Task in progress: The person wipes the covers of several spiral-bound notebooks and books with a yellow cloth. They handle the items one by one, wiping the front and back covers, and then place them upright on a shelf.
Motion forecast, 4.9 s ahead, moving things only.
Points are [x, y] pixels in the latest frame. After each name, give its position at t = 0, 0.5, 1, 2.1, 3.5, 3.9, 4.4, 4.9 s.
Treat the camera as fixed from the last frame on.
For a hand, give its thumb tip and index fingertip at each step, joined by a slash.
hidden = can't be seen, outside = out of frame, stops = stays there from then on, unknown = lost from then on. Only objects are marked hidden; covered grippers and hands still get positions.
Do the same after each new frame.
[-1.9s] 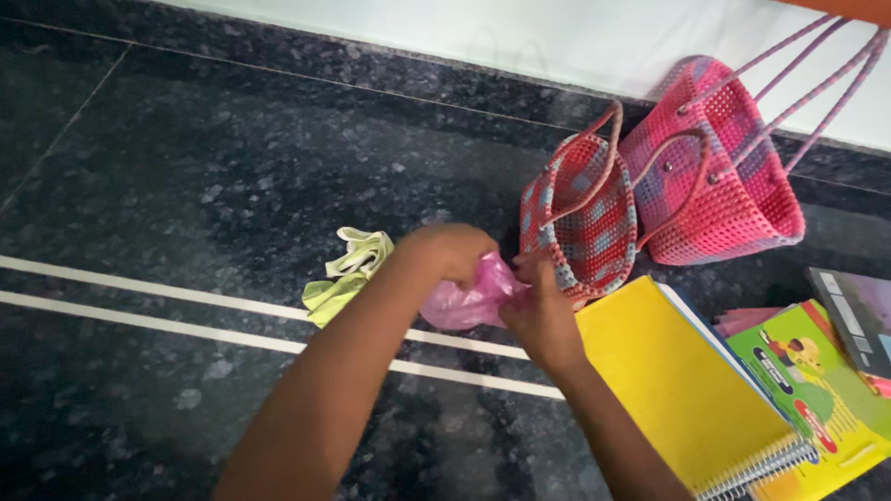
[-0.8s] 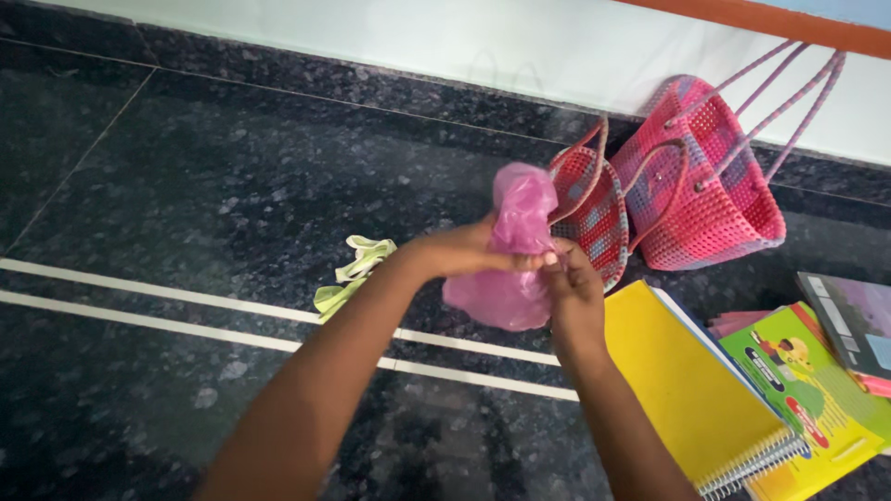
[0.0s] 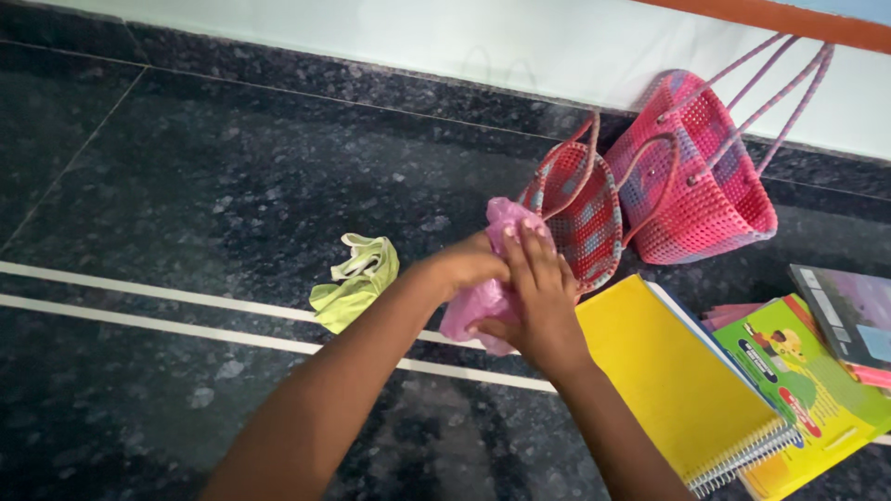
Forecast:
pink plastic bag: [490, 278] [582, 250] [569, 238] hidden hidden hidden [512, 273] [518, 281]
red and grey woven basket: [578, 218] [566, 211] [571, 208] [554, 239] [548, 242] [553, 241] [540, 252] [548, 258]
left hand: [516, 278]/[538, 239] [541, 234]/[536, 224] [556, 256]/[551, 197] [506, 269]/[521, 229] [504, 264]/[520, 226] [509, 258]/[521, 226] [482, 245]/[461, 213] [497, 257]/[507, 217]
right hand: [475, 328]/[505, 230] [582, 265]/[606, 238] [577, 260]/[583, 236] [522, 285]/[530, 258] [503, 301]/[497, 282] [514, 282]/[514, 265] [528, 306]/[570, 290] [548, 309]/[573, 284]

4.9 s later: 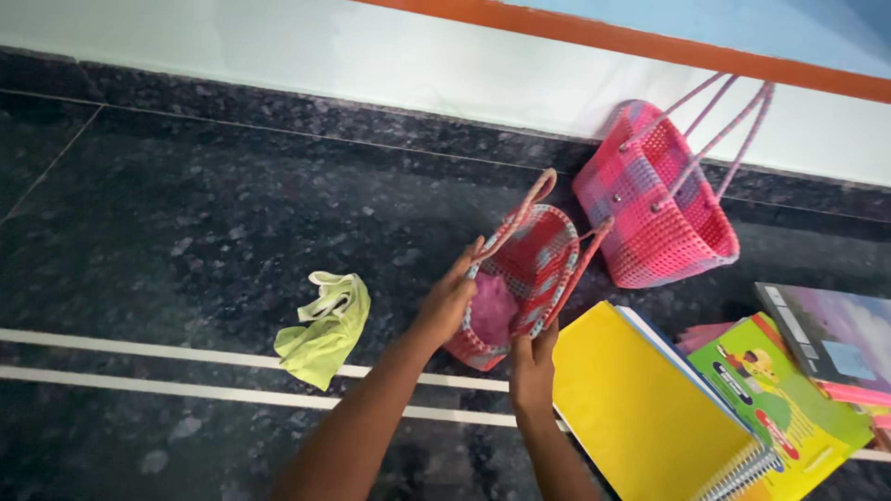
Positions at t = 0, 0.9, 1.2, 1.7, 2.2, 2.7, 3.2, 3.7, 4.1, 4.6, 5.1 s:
pink plastic bag: [491, 306] [581, 261] [630, 214] hidden hidden hidden hidden hidden hidden hidden hidden
red and grey woven basket: [518, 285] [619, 210] [690, 130] [669, 5] outside outside outside outside outside outside outside
left hand: [469, 283]/[477, 242] [575, 277]/[536, 191] [623, 247]/[583, 104] outside [550, 35]/outside [502, 87]/[466, 23] [502, 94]/[475, 24] [502, 90]/[477, 21] [503, 87]/[479, 15] [524, 67]/outside [512, 82]/outside
right hand: [524, 333]/[547, 306] [664, 291]/[691, 244] [754, 248]/[795, 162] [694, 93]/outside [604, 27]/outside outside outside outside [556, 9]/outside [571, 42]/outside [560, 63]/outside

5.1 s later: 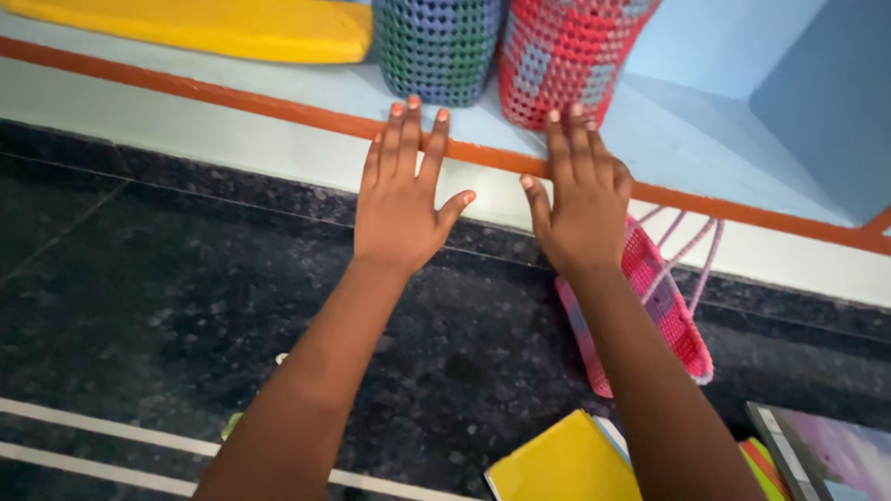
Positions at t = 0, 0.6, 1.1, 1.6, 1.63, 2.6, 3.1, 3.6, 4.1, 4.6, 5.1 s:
large pink woven basket: [643, 309] [643, 309] [663, 290] [626, 306] [616, 305] [485, 350] [483, 360] [463, 356] [453, 361] [455, 358] [463, 358]
flat pale pink printed box: hidden hidden hidden [602, 318] [594, 317] [471, 366] [463, 377] [447, 368] [458, 362] [450, 409] [464, 397]
left hand: [475, 192]/[441, 114] [530, 419]/[531, 361] [550, 414]/[553, 386] [553, 311]/[515, 288] [555, 309]/[518, 283] [451, 345]/[437, 310] [426, 363]/[420, 323] [426, 369]/[417, 319] [427, 372]/[417, 323] [435, 366]/[419, 320] [436, 363]/[423, 320]
right hand: [526, 177]/[557, 114] [625, 365]/[610, 337] [659, 357]/[668, 331] [591, 363]/[589, 333] [582, 366]/[578, 337] [521, 355]/[523, 314] [569, 389]/[569, 353] [506, 431]/[525, 424] [436, 431]/[437, 410] [498, 347]/[497, 329] [451, 405]/[437, 376]

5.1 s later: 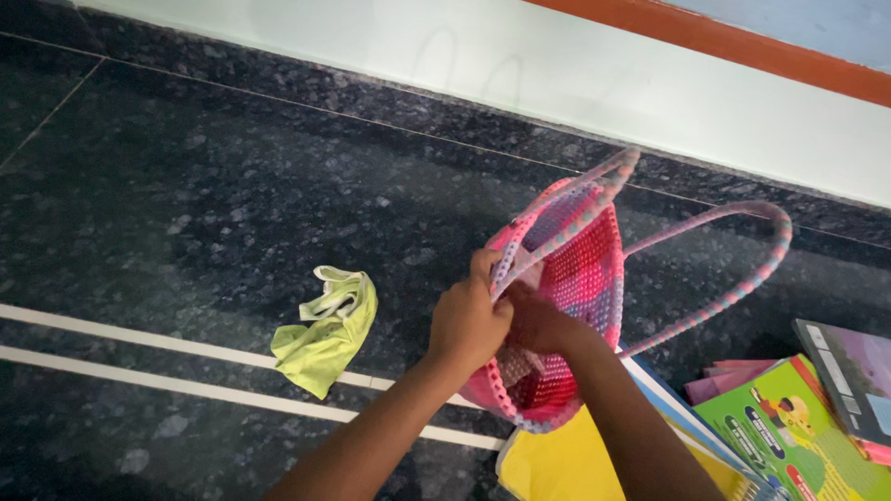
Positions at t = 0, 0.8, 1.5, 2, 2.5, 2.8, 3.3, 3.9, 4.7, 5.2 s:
large pink woven basket: [547, 303] [545, 308] [544, 304] [545, 309] [538, 311] [544, 350] outside outside outside outside
flat pale pink printed box: [519, 327] [533, 306] [523, 308] [528, 326] [522, 332] [532, 373] [738, 498] hidden hidden hidden
left hand: [505, 300]/[493, 257] [505, 302]/[497, 257] [503, 293]/[493, 254] [511, 312]/[500, 264] [501, 335]/[501, 278] [523, 367]/[523, 289] outside/[740, 415] outside outside outside
right hand: [504, 333]/[489, 305] [483, 366]/[473, 342] [492, 348]/[489, 334] [540, 392]/[590, 356] [564, 374]/[599, 327] [582, 407]/[610, 356] outside/[876, 460] outside outside outside

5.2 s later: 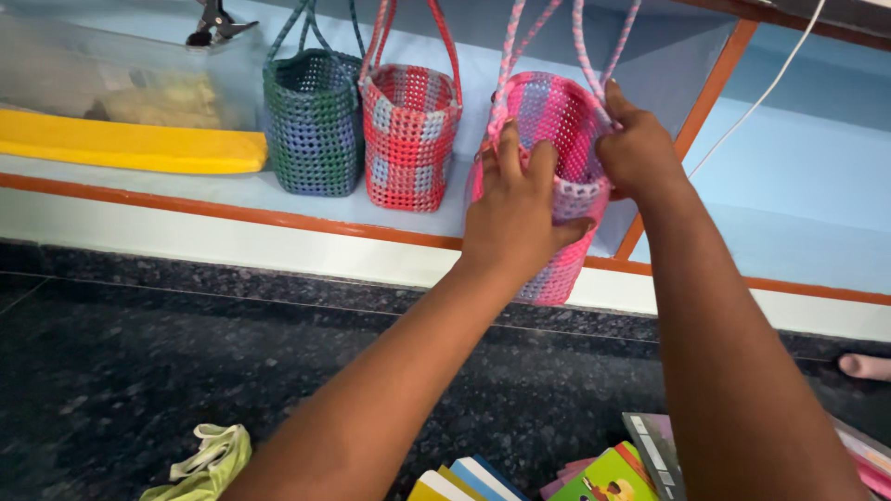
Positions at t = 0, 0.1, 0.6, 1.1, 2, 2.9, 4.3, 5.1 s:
red and grey woven basket: [409, 138] [409, 138] [409, 138] [409, 138] [409, 138] [409, 138] [426, 140] [445, 142]
large pink woven basket: [543, 188] [542, 185] [553, 156] [550, 151] [552, 143] [581, 151] [589, 157] [589, 157]
left hand: [589, 230]/[547, 152] [587, 223]/[545, 145] [565, 146]/[539, 91] [535, 194]/[516, 118] [511, 240]/[479, 172] [517, 243]/[491, 169] [420, 201]/[378, 137] [349, 178]/[294, 136]
right hand: [608, 142]/[612, 86] [603, 128]/[619, 81] [563, 141]/[591, 95] [551, 136]/[575, 92] [519, 203]/[584, 155] [561, 215]/[592, 183] [419, 200]/[465, 153] [408, 218]/[413, 199]

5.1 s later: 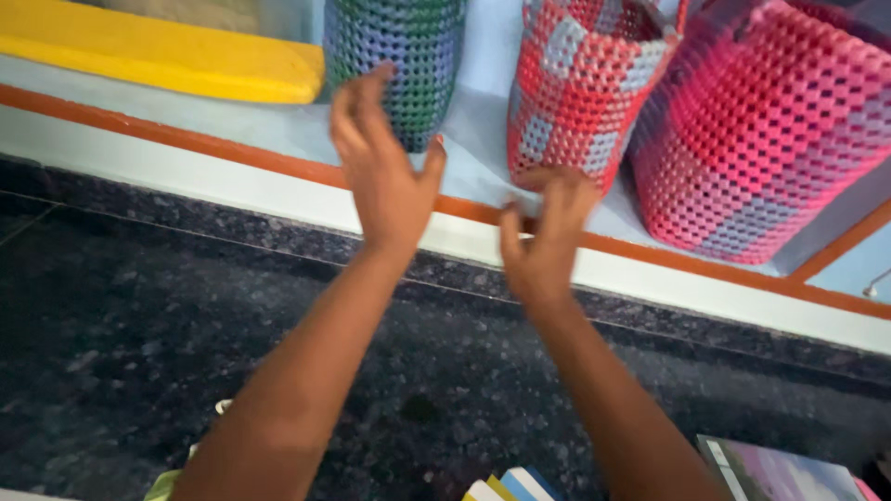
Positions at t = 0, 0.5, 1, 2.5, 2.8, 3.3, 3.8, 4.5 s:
yellow-green cloth: [170, 480] hidden hidden outside outside outside outside [699, 465]
stack of spiral notebooks with yellow top cover: [508, 488] [508, 488] [508, 488] outside outside outside outside [673, 465]
left hand: [440, 137]/[379, 66] [426, 137]/[326, 39] [381, 161]/[346, 84] outside/[446, 481] outside outside outside/[595, 483] [668, 493]/[612, 415]
right hand: [513, 203]/[527, 178] [427, 139]/[465, 87] [434, 176]/[469, 132] outside outside outside [739, 487]/[757, 445] [744, 462]/[770, 436]

